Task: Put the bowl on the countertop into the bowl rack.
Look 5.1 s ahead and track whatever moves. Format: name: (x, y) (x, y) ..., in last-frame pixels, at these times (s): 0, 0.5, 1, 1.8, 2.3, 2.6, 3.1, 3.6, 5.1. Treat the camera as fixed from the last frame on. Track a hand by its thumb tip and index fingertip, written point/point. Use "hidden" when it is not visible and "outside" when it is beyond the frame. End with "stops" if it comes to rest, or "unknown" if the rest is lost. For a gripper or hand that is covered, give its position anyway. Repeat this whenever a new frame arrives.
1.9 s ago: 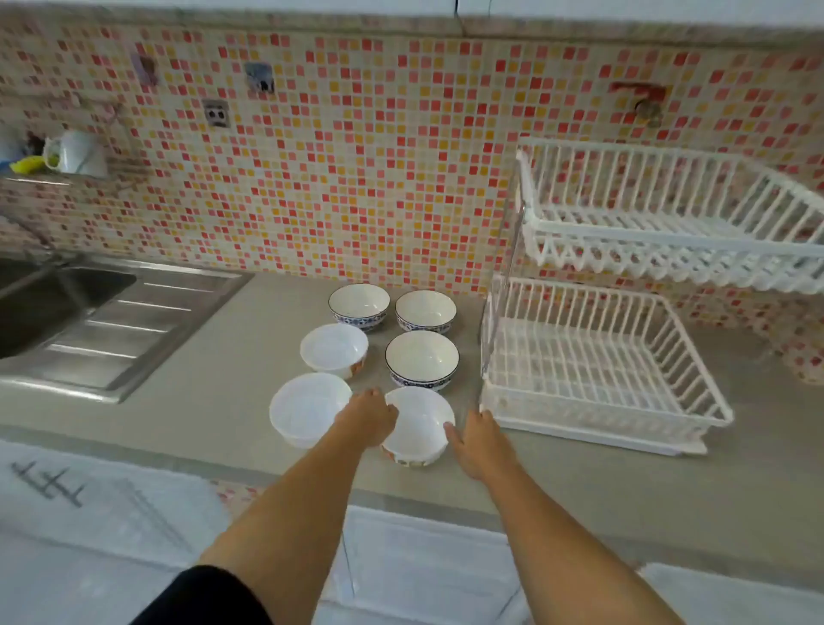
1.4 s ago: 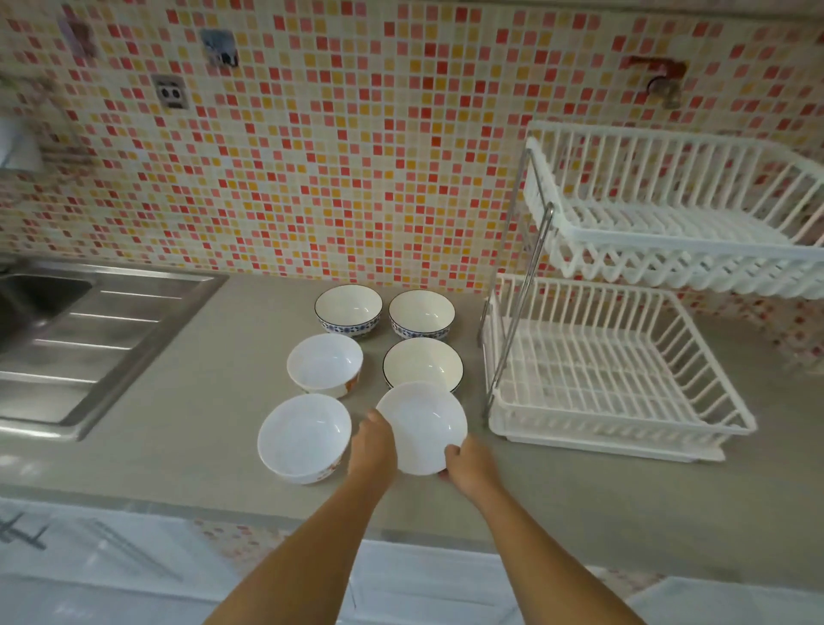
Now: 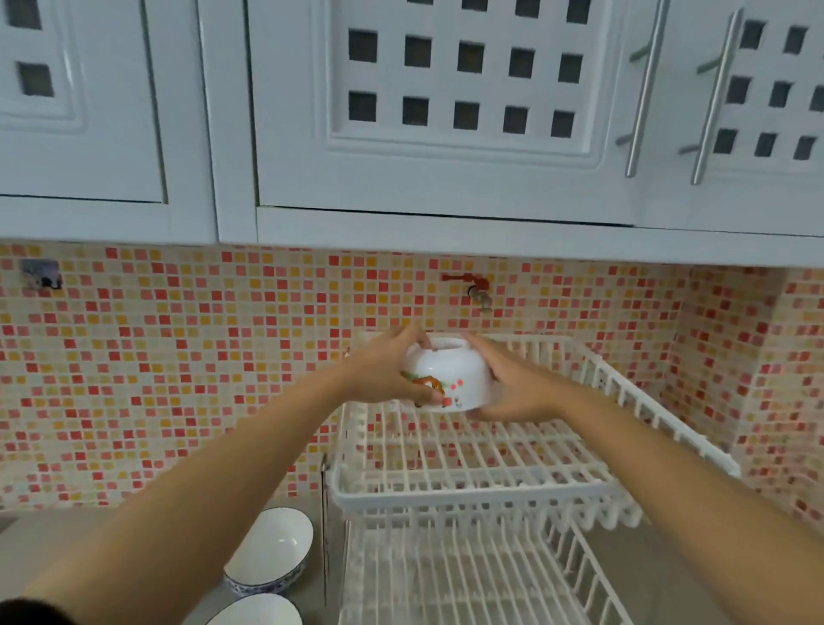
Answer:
white bowl with bear print: (447, 376) (441, 413) (414, 430) stops
white bowl with green cartoon band: hidden hidden hidden outside outside (51, 493) (309, 344) (434, 346) (416, 406)
left hand: (443, 401)/(430, 351) (424, 436)/(420, 387) (349, 348)/(344, 322) outside outside (4, 508)/outside (286, 328)/(300, 287) (428, 366)/(415, 317) (91, 507)/(81, 480)
right hand: (461, 417)/(452, 333) (456, 443)/(438, 363) (378, 358)/(386, 305) outside outside (145, 517)/(184, 431) (344, 365)/(347, 304) (451, 372)/(472, 312) (142, 519)/(184, 475)

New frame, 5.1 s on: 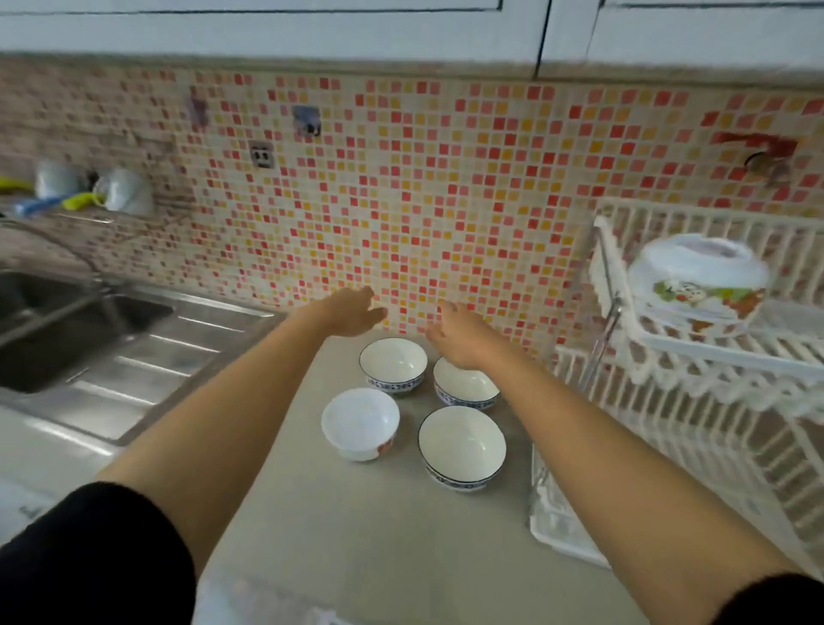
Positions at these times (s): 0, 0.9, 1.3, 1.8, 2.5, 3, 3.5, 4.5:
white bowl with cartoon bears and lettering: (360, 423) (353, 374) (419, 236) (693, 140) outside (781, 271) (748, 289) (732, 288)
left hand: (384, 307)/(368, 288) (320, 387)/(313, 374) (385, 205)/(387, 175) (626, 160)/(637, 88) (813, 175)/(823, 137) (767, 302)/(772, 227) (712, 343)/(737, 266) (453, 299)/(438, 276)
right hand: (424, 323)/(442, 300) (379, 400)/(381, 385) (480, 257)/(488, 195) (777, 184)/outside outside (810, 338)/(815, 210) (776, 354)/(781, 233) (502, 291)/(530, 253)

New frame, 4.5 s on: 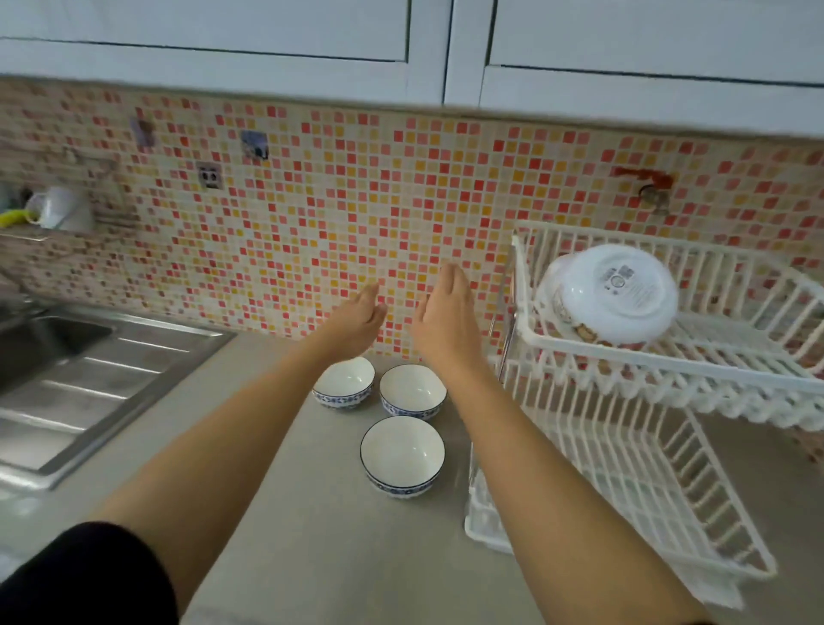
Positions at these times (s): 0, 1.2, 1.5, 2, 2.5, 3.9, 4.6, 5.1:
large blue patterned bowl: (402, 456) (366, 360) (344, 283) (568, 149) outside (734, 323) (714, 327) (714, 327)
left hand: (382, 312)/(371, 292) (318, 370)/(321, 347) (301, 275)/(291, 254) (540, 184)/(581, 29) outside (742, 359)/(726, 292) (443, 204)/(416, 185) (292, 296)/(277, 291)
right hand: (422, 303)/(447, 269) (404, 378)/(419, 364) (402, 292)/(413, 256) (651, 202)/(703, 95) outside (789, 353)/(746, 287) (504, 216)/(504, 178) (332, 333)/(354, 325)

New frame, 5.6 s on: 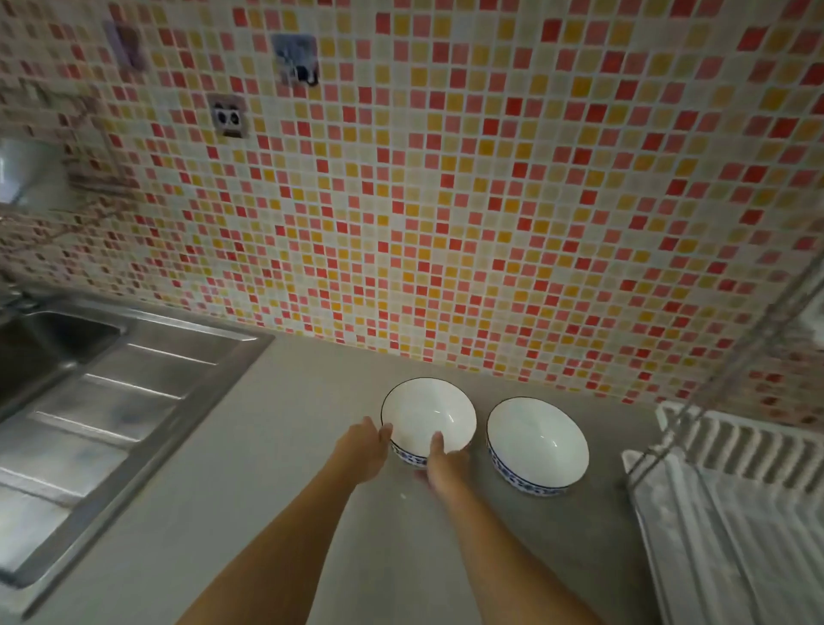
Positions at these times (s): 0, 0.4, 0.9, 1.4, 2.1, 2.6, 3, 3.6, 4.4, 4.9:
blue floral bowl: (427, 420) (419, 421) (399, 284) (657, 117) hidden outside outside outside outside outside
left hand: (385, 425)/(370, 430) (366, 424)/(362, 419) (330, 259)/(328, 230) (561, 64)/(511, 42) unknown
right hand: (429, 437)/(443, 453) (432, 461)/(437, 455) (464, 319)/(480, 258) outside unknown

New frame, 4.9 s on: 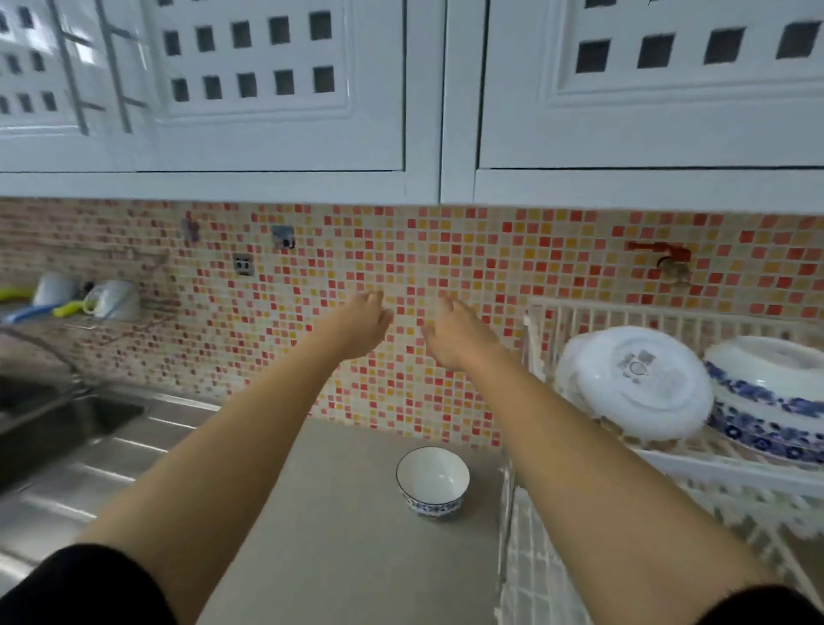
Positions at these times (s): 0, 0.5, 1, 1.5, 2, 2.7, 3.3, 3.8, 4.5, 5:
blue floral bowl: (433, 481) (433, 481) (434, 482) (403, 423) (363, 324) (698, 272) outside outside outside outside
left hand: (388, 311)/(378, 292) (393, 432)/(383, 421) (400, 483)/(393, 491) (372, 395)/(371, 388) (321, 325)/(324, 292) (699, 333)/(696, 199) outside outside outside outside
right hand: (424, 320)/(445, 291) (438, 439)/(473, 429) (451, 505)/(462, 509) (437, 431)/(444, 400) (399, 333)/(403, 283) (786, 274)/(800, 205) outside outside outside outside

